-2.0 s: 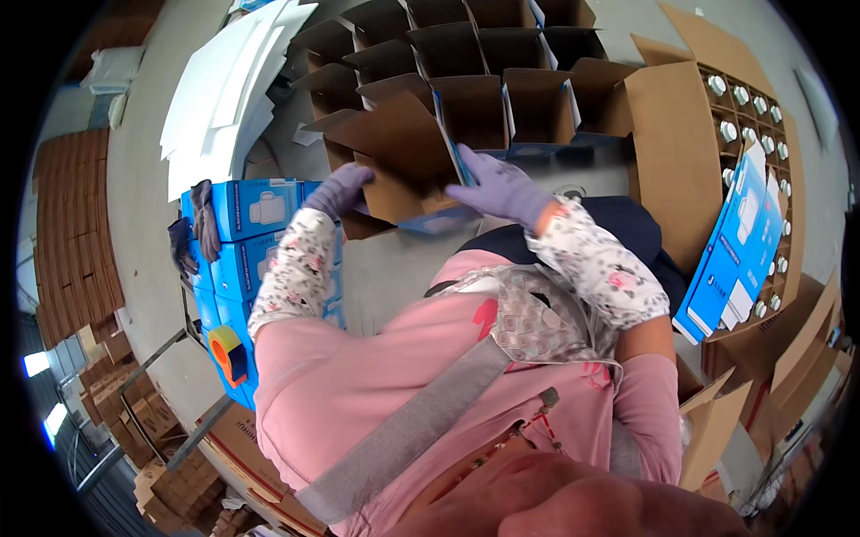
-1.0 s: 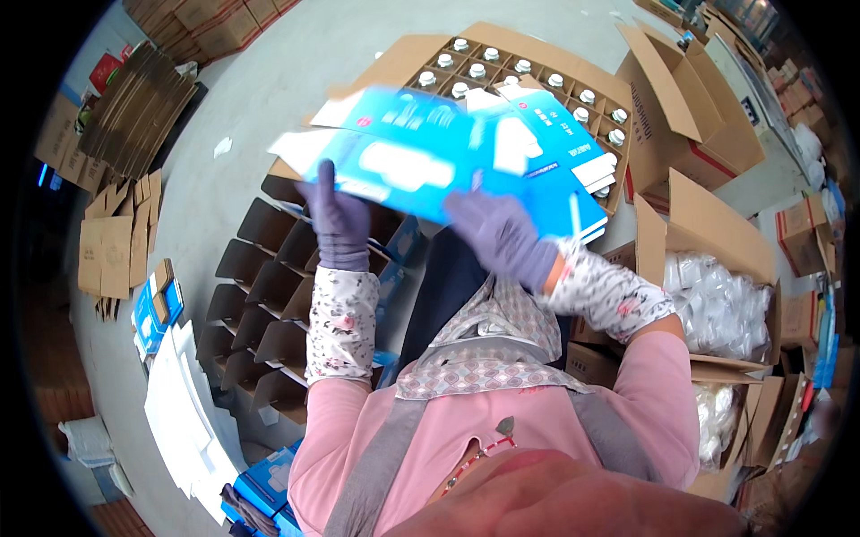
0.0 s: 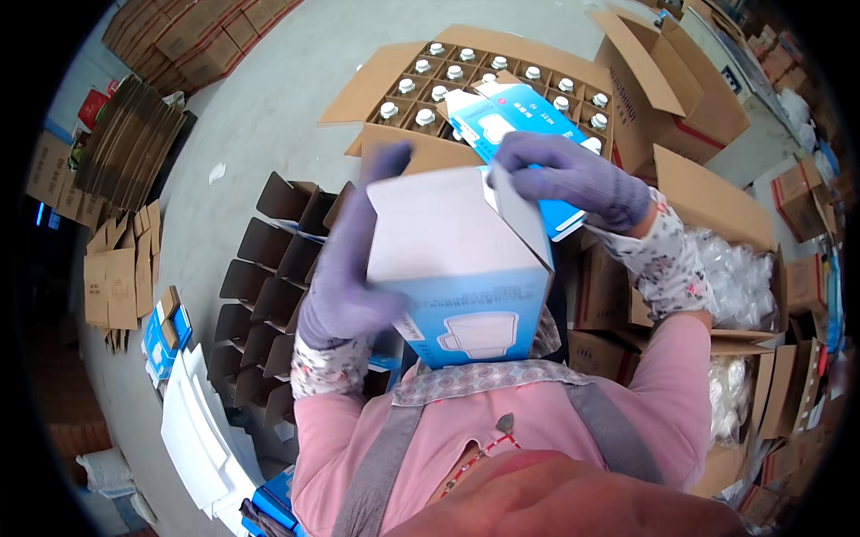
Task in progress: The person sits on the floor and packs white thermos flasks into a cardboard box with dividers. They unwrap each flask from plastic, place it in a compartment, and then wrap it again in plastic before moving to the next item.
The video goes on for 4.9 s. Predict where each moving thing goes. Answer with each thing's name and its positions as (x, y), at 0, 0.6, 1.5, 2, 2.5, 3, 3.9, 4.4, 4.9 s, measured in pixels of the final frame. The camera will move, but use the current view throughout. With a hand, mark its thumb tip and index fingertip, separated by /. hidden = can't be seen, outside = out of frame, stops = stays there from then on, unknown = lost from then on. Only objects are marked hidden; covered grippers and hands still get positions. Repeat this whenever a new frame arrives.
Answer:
blue retail box: (460, 266) (449, 268) (396, 219) (383, 345) stops
blue retail box: (517, 128) (517, 128) (517, 128) (517, 128) (515, 137) (537, 112) (375, 202) (425, 185) (428, 259)
left hand: (410, 294)/(380, 157) (434, 267)/(434, 253) (335, 215)/(376, 232) (321, 348)/(329, 347) (384, 291)/(375, 266) (455, 242)/(459, 213) (258, 303)/(218, 279) (237, 302)/(210, 195) (381, 272)/(394, 211)
right hand: (514, 198)/(497, 186) (514, 268)/(482, 244) (468, 203)/(466, 173) (408, 315)/(401, 278) (516, 183)/(514, 152) (537, 138)/(550, 121) (346, 47)/(378, 70) (396, 97)/(365, 67) (436, 207)/(421, 192)

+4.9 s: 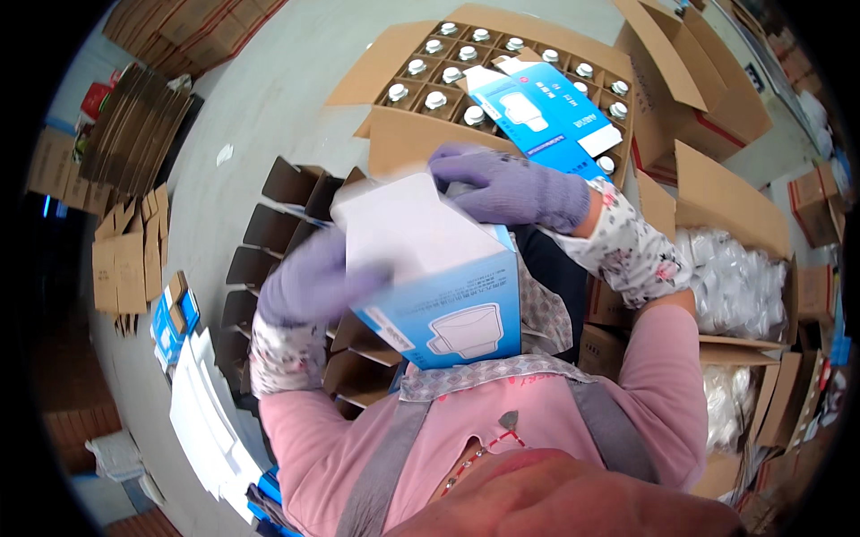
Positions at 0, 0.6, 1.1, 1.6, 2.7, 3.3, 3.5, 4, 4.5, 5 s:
blue retail box: (433, 275) (407, 268) (431, 249) (368, 266) (396, 281) stops
blue retail box: (544, 118) (544, 118) (544, 118) (544, 118) (511, 167) (504, 210) (508, 208) (514, 259) (524, 266) (517, 230)
left hand: (384, 282)/(400, 213) (340, 193)/(340, 161) (407, 243)/(407, 222) (356, 288)/(348, 281) (465, 248)/(469, 193) (462, 278)/(440, 118) (448, 190)/(373, 79) (518, 204)/(521, 158) (484, 192)/(494, 157) (423, 224)/(432, 216)
right hand: (446, 207)/(430, 189) (512, 157)/(476, 130) (489, 237)/(459, 180) (418, 238)/(419, 222) (572, 19)/(614, 12) (589, 68)/(586, 43) (616, 131)/(582, 86) (528, 170)/(509, 150) (589, 156)/(554, 132) (530, 235)/(521, 185)

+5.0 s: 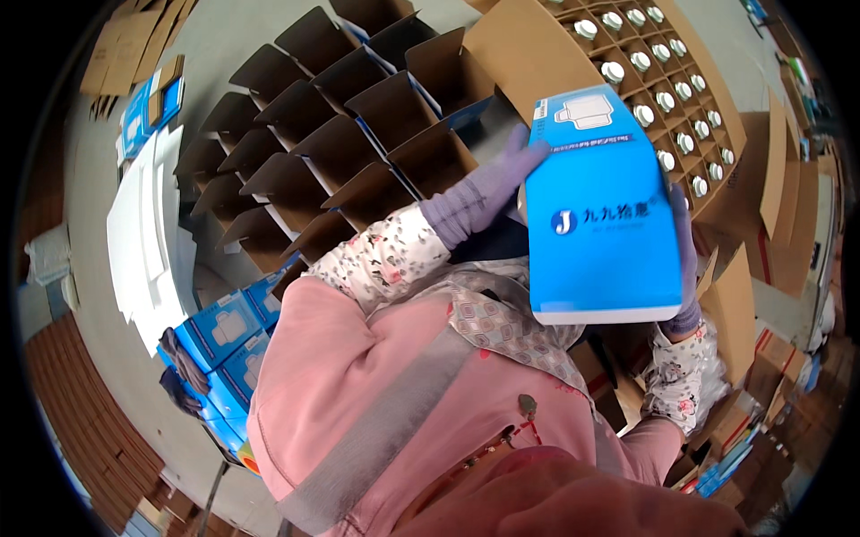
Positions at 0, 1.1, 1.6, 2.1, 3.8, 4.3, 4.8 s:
carton of wrapped flask shells: (719, 342) (719, 342) (688, 363) (694, 374) (693, 372) (685, 369) (673, 357)
carton of wrapped white lids: (649, 482) (649, 482) (649, 482) (615, 464) (590, 420) (613, 442) (625, 445)
left hand: (547, 142)/(541, 132) (662, 264)/(694, 246) (633, 367)/(672, 366) (581, 367)/(631, 384) (635, 312)/(631, 326) (592, 362)/(617, 366) (641, 318)/(665, 277)
right hand: (640, 236)/(656, 184) (739, 243)/(745, 236) (638, 336)/(642, 340) (515, 422)/(527, 429) (655, 447)/(658, 456) (678, 429)/(681, 430) (616, 353)/(621, 353)

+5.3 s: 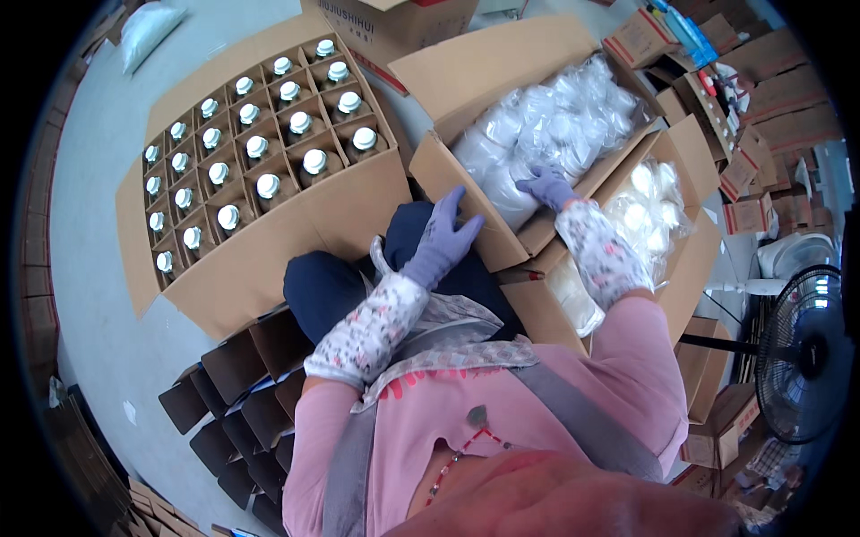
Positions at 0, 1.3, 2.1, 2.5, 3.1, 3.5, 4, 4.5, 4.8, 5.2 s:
carton of wrapped flask shells: (544, 141) (544, 116) stops
white thermos flask shell: (512, 192) (354, 282) (288, 236) (295, 285) (378, 309) stops
clear plastic bag: (512, 192) (226, 128) (215, 137) stops
round white flask base cap: hidden hidden (349, 200) (358, 229) (342, 293) (305, 259) (274, 191) (284, 131) (296, 120) (290, 120)
silver glass flask liner: (165, 263) (165, 263) (165, 263) (165, 263) (165, 263) (165, 263) (165, 263) (165, 263) (169, 265) (159, 222)
left hand: (477, 220)/(452, 187) (203, 132)/(192, 117) (196, 297)/(179, 274) (216, 389)/(203, 362) (287, 282)/(307, 268) (307, 296)/(305, 275) (277, 219)/(280, 202) (197, 203)/(187, 190) (176, 260)/(164, 249) (148, 260)/(109, 260)
right hand: (518, 183)/(535, 164) (234, 101)/(231, 97) (328, 170)/(311, 164) (374, 253)/(299, 176) (372, 319)/(323, 370) (258, 216)/(251, 268) (248, 150)/(244, 147) (272, 106)/(268, 107) (290, 94)/(294, 74) (244, 139)/(232, 137)

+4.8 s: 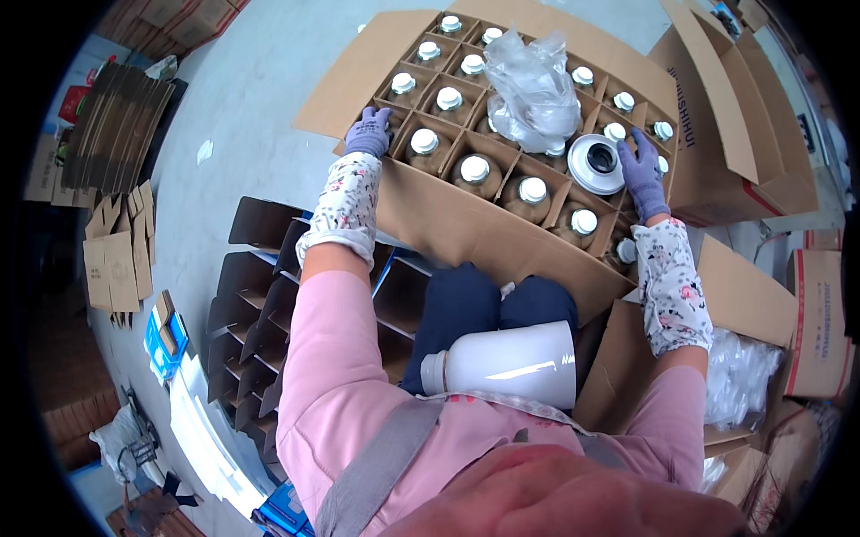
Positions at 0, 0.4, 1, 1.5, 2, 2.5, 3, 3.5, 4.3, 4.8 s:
white thermos flask shell: (504, 367) (504, 367) (489, 411) (490, 421) (520, 431) (526, 443) (503, 437) (507, 403) (507, 437) (507, 437)
round white flask base cap: (598, 164) (600, 165) (600, 165) (600, 165) (600, 165) (600, 165) (600, 165) (586, 151) (610, 390) (610, 445)
silver glass flask liner: (376, 128) (489, 180) (585, 410) hidden hidden hidden hidden hidden hidden hidden
left hand: (384, 128)/(383, 107) (411, 168)/(362, 108) (472, 399)/(462, 345) (443, 421)/(448, 372) (521, 449)/(528, 415) (525, 456)/(541, 421) (485, 448)/(514, 417) (489, 400)/(518, 370) (601, 389)/(625, 333) (531, 455)/(568, 455)
right hand: (618, 143)/(633, 129) (612, 197)/(585, 154) (606, 420)/(623, 371) (551, 441)/(549, 392) (556, 441)/(549, 404) (552, 441)/(545, 416) (536, 441)/(526, 422) (603, 165)/(611, 175) (568, 437)/(675, 389) (603, 480)/(633, 377)

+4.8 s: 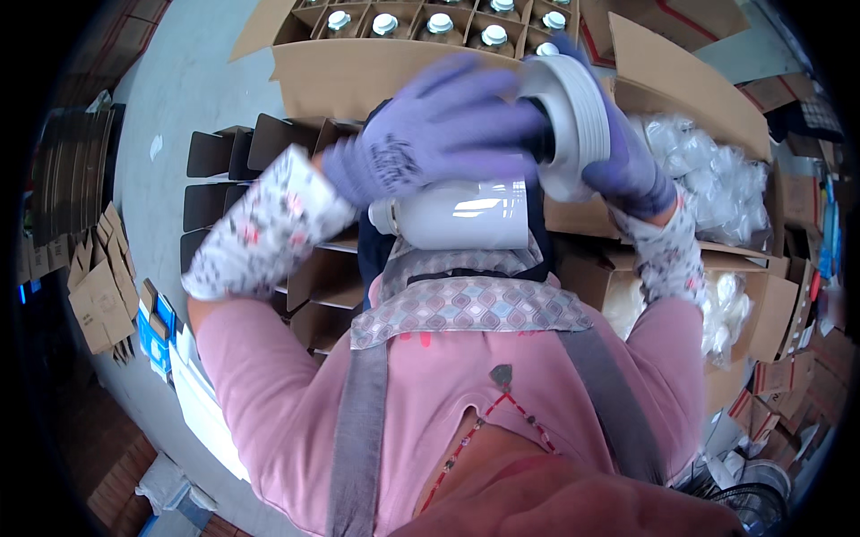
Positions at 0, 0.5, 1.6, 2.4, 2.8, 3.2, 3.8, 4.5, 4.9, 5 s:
white thermos flask shell: (457, 215) (465, 199) (460, 198) (473, 195) (473, 195) (463, 186) (451, 206) (435, 202) stops
round white flask base cap: (564, 125) (537, 181) (544, 203) (559, 131) (574, 94) (523, 152) (507, 178) (467, 169) (478, 179) (473, 174)
left hand: (482, 182)/(514, 137) (441, 179)/(435, 176) (415, 198)/(410, 196) (537, 109)/(542, 115) (554, 115)/(561, 65) (443, 193)/(434, 154) (417, 192)/(415, 182) (424, 217)/(411, 207) (401, 208)/(406, 198) (396, 198)/(405, 184)
right hand: (581, 169)/(552, 60) (533, 240)/(522, 128) (523, 200)/(549, 143) (541, 199)/(575, 58) (558, 156)/(573, 36) (536, 193)/(528, 101) (546, 209)/(542, 200) (468, 189)/(447, 129) (505, 185)/(480, 164) (505, 184)/(478, 161)

